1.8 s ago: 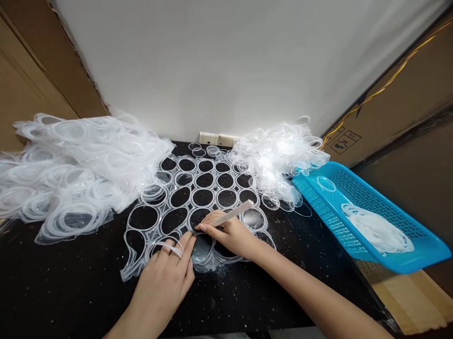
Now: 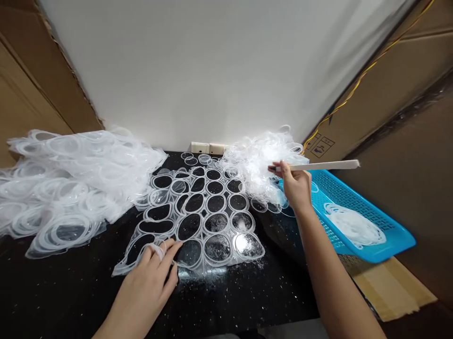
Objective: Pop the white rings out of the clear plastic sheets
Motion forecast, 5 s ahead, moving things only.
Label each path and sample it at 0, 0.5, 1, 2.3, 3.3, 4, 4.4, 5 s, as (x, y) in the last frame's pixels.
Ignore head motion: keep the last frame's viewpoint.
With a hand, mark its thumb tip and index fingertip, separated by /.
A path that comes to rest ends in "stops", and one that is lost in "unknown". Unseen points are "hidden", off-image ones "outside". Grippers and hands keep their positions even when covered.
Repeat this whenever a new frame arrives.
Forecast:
white tape-wrapped stick tool: (316, 167) (244, 197) (237, 214) (239, 222) (245, 222) (274, 205) (263, 211) (249, 206)
bunch of white rings: (155, 250) (191, 232) (176, 237) (187, 247) (184, 249) (217, 240) (222, 248) (214, 253)
left hand: (172, 264)/(184, 245) (199, 231)/(200, 204) (176, 216)/(180, 192) (205, 252)/(214, 237) (200, 253)/(212, 238) (235, 241)/(228, 213) (224, 230)/(226, 217) (227, 229)/(236, 229)
right hand: (277, 162)/(268, 165) (219, 210)/(207, 217) (218, 223)/(214, 230) (220, 227)/(214, 234) (233, 206)/(224, 201) (249, 217)/(232, 219) (246, 219)/(233, 229) (236, 220)/(233, 227)

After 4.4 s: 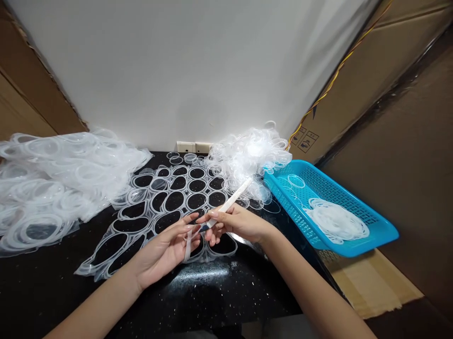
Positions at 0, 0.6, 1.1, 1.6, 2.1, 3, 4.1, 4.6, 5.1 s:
white tape-wrapped stick tool: (228, 204) (225, 202) (224, 202) (220, 207) (214, 215) (228, 201) (226, 210) (226, 211) (215, 232)
bunch of white rings: (188, 243) (176, 247) (190, 229) stops
left hand: (191, 225)/(197, 213) (193, 224)/(204, 223) (204, 242)/(209, 227) (202, 245)/(210, 230) (202, 245)/(209, 227) (200, 244)/(207, 229) (199, 245)/(204, 229) (200, 245)/(207, 228) (196, 246)/(204, 229)
right hand: (209, 212)/(198, 223) (210, 216)/(209, 223) (211, 216)/(214, 228) (209, 218)/(212, 228) (220, 210)/(214, 209) (211, 215)/(210, 224) (209, 221)/(214, 232) (210, 221)/(209, 229) (205, 228)/(205, 234)

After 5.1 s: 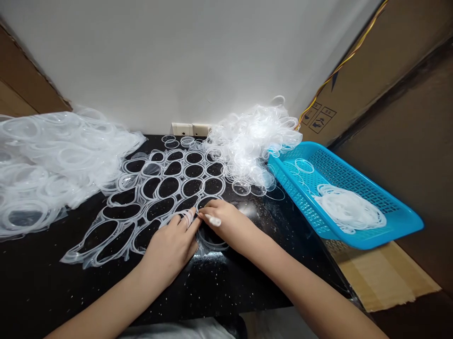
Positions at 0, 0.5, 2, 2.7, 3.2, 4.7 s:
white tape-wrapped stick tool: (212, 219) (232, 187) (267, 168) (246, 179) (248, 178) (242, 185)
bunch of white rings: (184, 218) (181, 218) (173, 226) (184, 230) (179, 225) (188, 194)
single thin white ring: (210, 206) (209, 206) (211, 207) (212, 219) (204, 211) hidden
left hand: (191, 234)/(200, 216) (191, 235)/(200, 220) (188, 219)/(193, 203) (186, 207)/(204, 189) (172, 198)/(190, 178) (203, 205)/(211, 198)
right hand: (200, 216)/(201, 222) (214, 193)/(213, 202) (239, 173)/(227, 178) (221, 182)/(213, 190) (225, 182)/(215, 189) (216, 187)/(212, 188)

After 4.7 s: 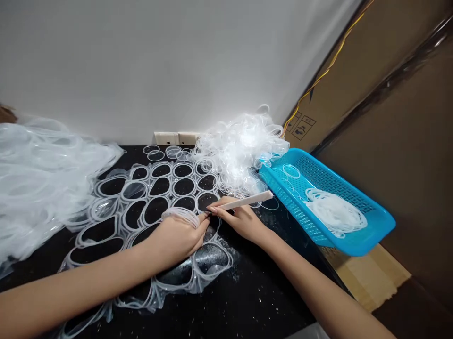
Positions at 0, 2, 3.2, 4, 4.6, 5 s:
white tape-wrapped stick tool: (241, 202) hidden (232, 170) (220, 195) (222, 204) (210, 244)
clear plastic sheet with white rings: (156, 235) (144, 224) (145, 231) stops
bunch of white rings: (181, 217) (174, 248) (182, 201) (167, 231) (171, 238) (171, 238)
left hand: (200, 229)/(207, 218) (198, 255)/(208, 238) (186, 198)/(198, 184) (172, 243)/(190, 233) (175, 256)/(191, 238) (172, 253)/(188, 239)

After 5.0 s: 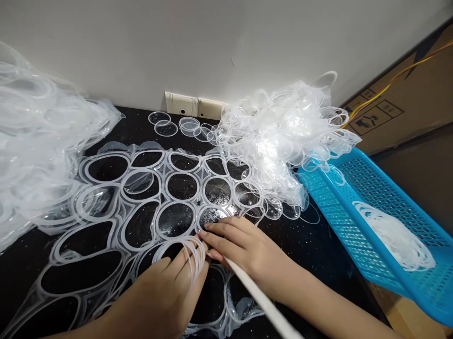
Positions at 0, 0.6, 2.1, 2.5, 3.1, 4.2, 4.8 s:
white tape-wrapped stick tool: (256, 294) (431, 212) (221, 210) (221, 212) (223, 240) hidden (203, 261)
clear plastic sheet with white rings: (150, 238) (159, 241) (141, 272) (141, 272) (141, 272) (141, 272) (154, 258)
bunch of white rings: (187, 254) (192, 251) (18, 292) (101, 265) (123, 267) (47, 271) outside
left hand: (191, 282)/(209, 257) (185, 286)/(212, 256) (82, 268)/(107, 278) (122, 283)/(176, 252) (144, 274)/(174, 248) (82, 255)/(115, 179) outside/(56, 203)
right hand: (212, 254)/(198, 236) (333, 156)/(320, 138) (176, 235)/(171, 240) (176, 238)/(176, 245) (171, 251)/(167, 249) (120, 223)/(94, 236) (137, 274)/(131, 251)

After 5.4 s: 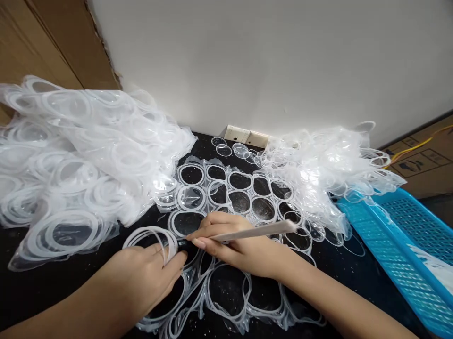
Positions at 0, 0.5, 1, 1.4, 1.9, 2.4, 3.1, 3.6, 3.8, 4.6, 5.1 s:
white tape-wrapped stick tool: (244, 234) (227, 217) (228, 218) (226, 290) (309, 140) (249, 179) (251, 217) (253, 221) (253, 228) (412, 163) (273, 186)
clear plastic sheet with white rings: (221, 247) (221, 247) (221, 247) (221, 247) (218, 247) (220, 250) (220, 250) (220, 250) (220, 250) (223, 249) (229, 261)
bunch of white rings: (156, 242) (160, 252) (160, 252) (163, 252) (157, 246) (169, 233) (155, 230) (182, 249) (182, 248) (167, 232) (200, 209)
left hand: (169, 262)/(178, 263) (163, 271)/(186, 256) (169, 270)/(187, 255) (172, 271)/(186, 259) (175, 262)/(192, 248) (190, 237)/(195, 215) (175, 246)/(204, 248) (188, 264)/(213, 254) (186, 265)/(212, 253) (175, 255)/(197, 236) (221, 219)/(221, 188)
right hand: (200, 242)/(188, 244) (190, 236)/(187, 240) (191, 237)/(188, 241) (188, 249)/(179, 236) (250, 143)/(238, 142) (204, 203)/(192, 219) (218, 232)/(213, 244) (222, 230)/(221, 244) (221, 233)/(220, 246) (329, 159)/(312, 154) (241, 190)/(214, 198)

